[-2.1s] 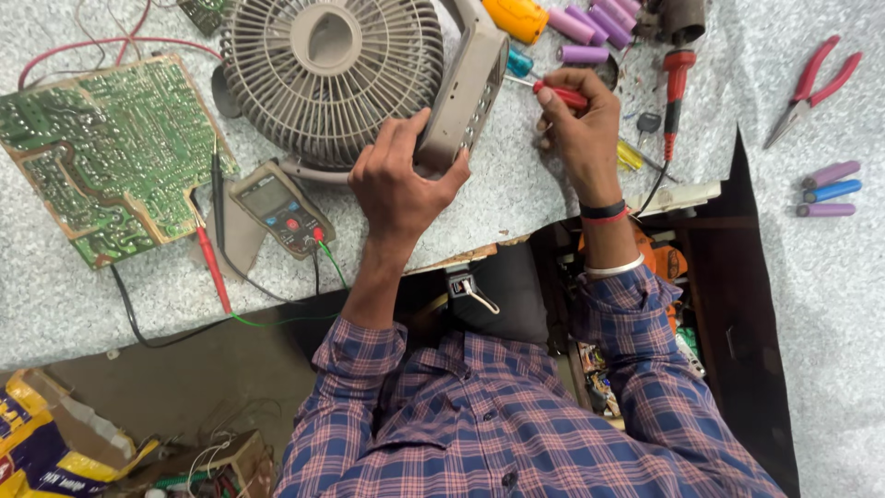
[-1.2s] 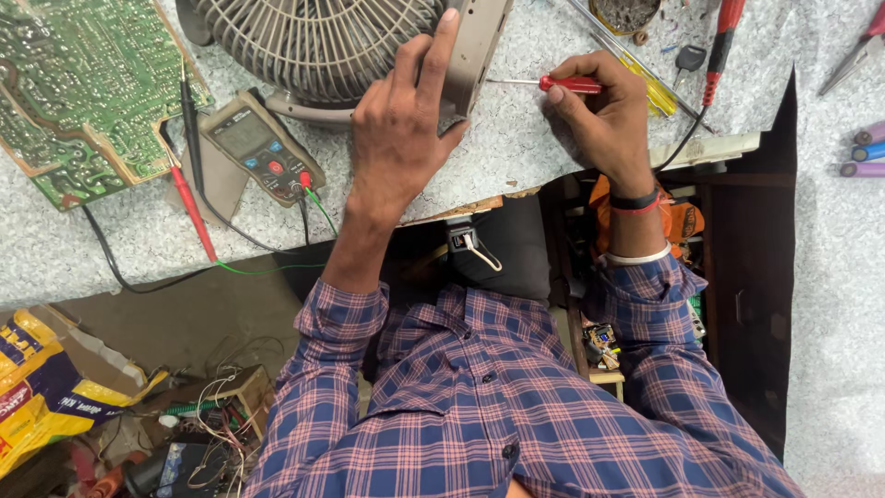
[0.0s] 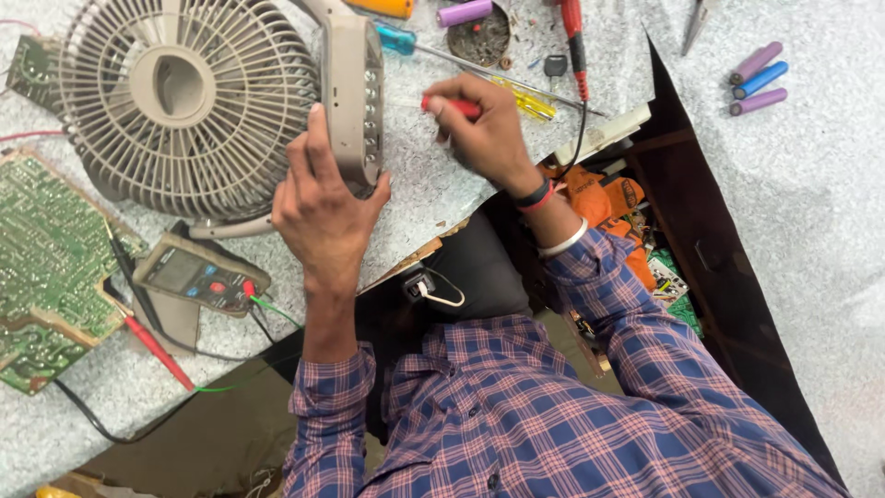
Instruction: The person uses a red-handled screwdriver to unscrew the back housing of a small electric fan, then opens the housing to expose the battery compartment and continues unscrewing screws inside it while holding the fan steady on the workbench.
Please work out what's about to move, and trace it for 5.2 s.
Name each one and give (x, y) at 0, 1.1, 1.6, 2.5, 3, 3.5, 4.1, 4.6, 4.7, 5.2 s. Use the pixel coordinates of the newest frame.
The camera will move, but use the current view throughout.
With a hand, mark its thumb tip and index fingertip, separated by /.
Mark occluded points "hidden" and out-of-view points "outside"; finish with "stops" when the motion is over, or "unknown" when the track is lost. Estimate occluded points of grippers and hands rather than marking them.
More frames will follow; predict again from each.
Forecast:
grey electric fan: (214, 100) (249, 163) (244, 164) (210, 90) (213, 109) (256, 169) (243, 164) (252, 169) stops
red-handled screwdriver: (434, 104) (438, 162) (438, 161) hidden hidden (429, 151) (428, 145) hidden hidden hidden
left hand: (386, 175)/(315, 106) (385, 170)/(320, 118) (386, 169)/(320, 117) (384, 164)/(314, 104) (387, 178)/(320, 109) (385, 169)/(316, 119) (383, 160)/(315, 110) (384, 180)/(312, 120) (384, 188)/(317, 124) (383, 188)/(322, 122)
right hand: (432, 104)/(427, 100) (436, 158)/(439, 154) (436, 158)/(438, 155) (407, 180)/(393, 159) (415, 174)/(386, 148) (403, 163)/(398, 159) (388, 166)/(383, 160) (388, 173)/(399, 166) (390, 176)/(400, 166) (392, 188)/(404, 171)

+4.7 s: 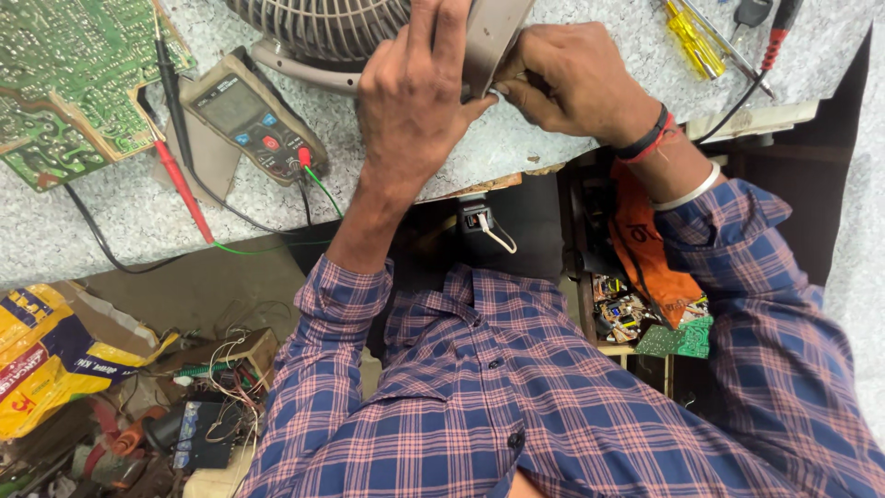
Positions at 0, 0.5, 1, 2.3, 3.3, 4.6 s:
grey electric fan: (359, 22) (363, 26) (361, 21) (353, 9) outside outside
red-handled screwdriver: hidden hidden (556, 62) (555, 88) (554, 59) (552, 22)
left hand: (488, 100)/outside (489, 99)/outside (492, 87)/outside (497, 68)/outside (506, 55)/outside (505, 33)/outside
right hand: (504, 87)/(520, 80) (496, 103)/(519, 88) (520, 80)/(510, 70) (547, 94)/(547, 83) (561, 42)/(550, 63) (536, 22)/(551, 19)

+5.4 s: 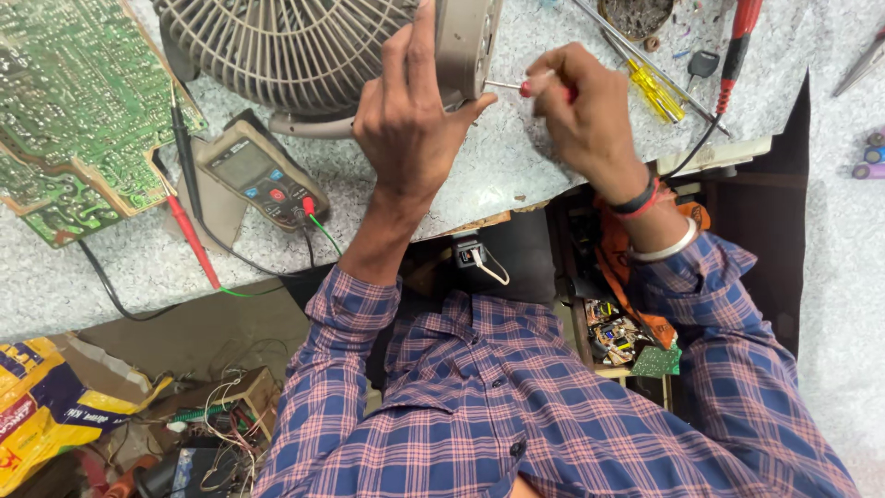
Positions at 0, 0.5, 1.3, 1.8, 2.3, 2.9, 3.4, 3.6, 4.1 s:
grey electric fan: (326, 41) (327, 49) (328, 42) (326, 23) (328, 27) stops
right hand: (530, 87)/(538, 89) (543, 69)/(540, 92) (522, 79)/(527, 92) (528, 94)/(537, 94) (529, 100)/(537, 96) (526, 95)/(535, 90) (529, 99)/(538, 92) (536, 85)/(536, 100) (531, 101)/(535, 95)

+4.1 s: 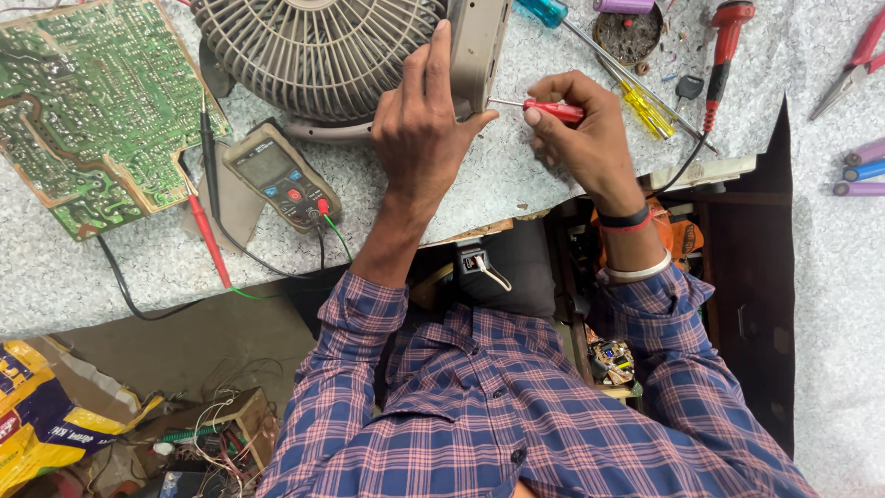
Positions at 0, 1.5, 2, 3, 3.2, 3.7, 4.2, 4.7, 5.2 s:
red-handled screwdriver: (535, 107) (531, 111) (534, 110) (578, 84) (575, 80) (567, 70) (567, 70) (569, 74) (572, 78)
left hand: (495, 114)/(440, 25) (495, 117)/(442, 29) (495, 117)/(442, 26) (496, 117)/(444, 31) (495, 130)/(453, 37) (474, 103)/(478, 45) (462, 97)/(478, 40) (492, 102)/(481, 42) (484, 133)/(473, 48)
right hand: (533, 111)/(536, 106) (533, 100)/(533, 109) (532, 109)/(533, 104) (573, 93)/(579, 79) (528, 99)/(574, 24) (478, 113)/(505, 19) (482, 105)/(492, 18) (486, 98)/(497, 23) (569, 91)/(574, 75)

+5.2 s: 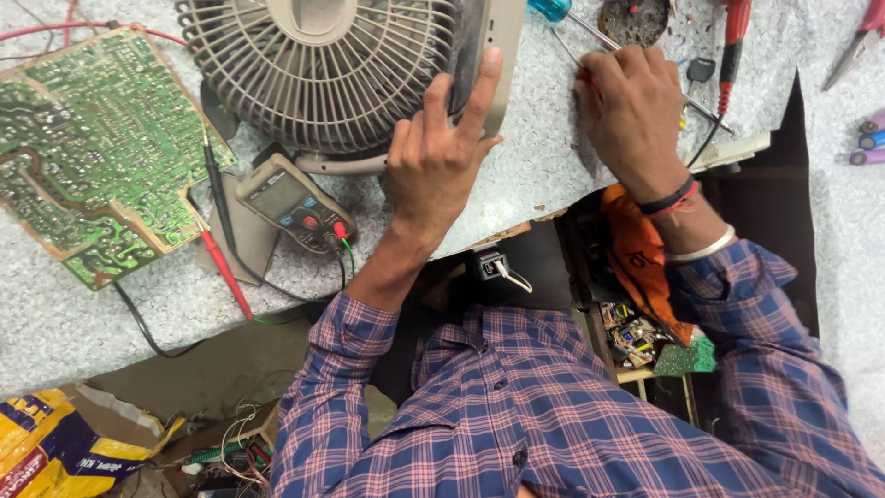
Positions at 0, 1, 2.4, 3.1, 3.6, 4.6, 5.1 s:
grey electric fan: (348, 55) (348, 30) (346, 36) (391, 29) (384, 32) (370, 85) (370, 73)
red-handled screwdriver: (585, 73) (576, 21) (590, 40) (555, 25) (536, 74) (582, 100) (560, 91)
left hand: (500, 138)/(492, 60) (495, 114)/(506, 56) (457, 93)/(463, 39) (505, 129)/outside (502, 123)/outside (550, 49)/(506, 21) (547, 41)/(499, 9)
right hand: (583, 87)/(588, 71) (597, 34)/(571, 21) (586, 56)/(591, 46) (545, 20)/(526, 21) (542, 32)/(497, 38) (565, 88)/(568, 48) (559, 91)/(567, 47)

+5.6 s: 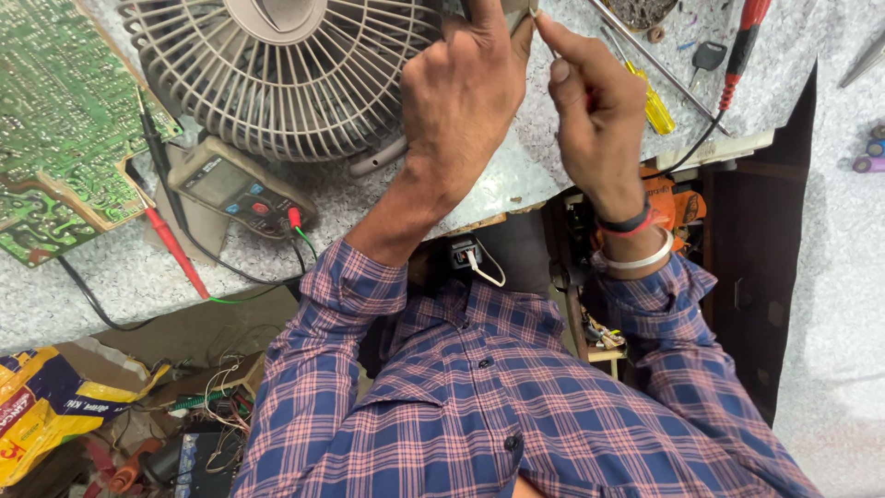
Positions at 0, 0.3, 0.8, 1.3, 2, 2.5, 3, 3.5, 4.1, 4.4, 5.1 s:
grey electric fan: (311, 48) (320, 42) (315, 37) (304, 41) (304, 34) (304, 25) (304, 30) (305, 42) (311, 67) stops
red-handled screwdriver: (570, 76) (536, 70) (536, 67) (558, 70) (527, 58) (521, 53) (536, 78) (581, 88) (555, 112) (555, 109) (549, 105)
left hand: (537, 18)/outside (536, 15)/outside (542, 22)/outside (527, 14)/outside (516, 29)/outside (509, 32)/outside (510, 35)/outside (464, 140)/(406, 34) (466, 128)/(412, 35) stops
right hand: (556, 63)/(544, 24) (531, 72)/(546, 27) (531, 69)/(543, 18) (542, 57)/(533, 18) (524, 55)/(532, 13) (523, 65)/(532, 5) (527, 65)/(535, 21) (592, 108)/(585, 69) (560, 103)/(551, 102) (559, 100)/(553, 98) (558, 90)/(541, 102)

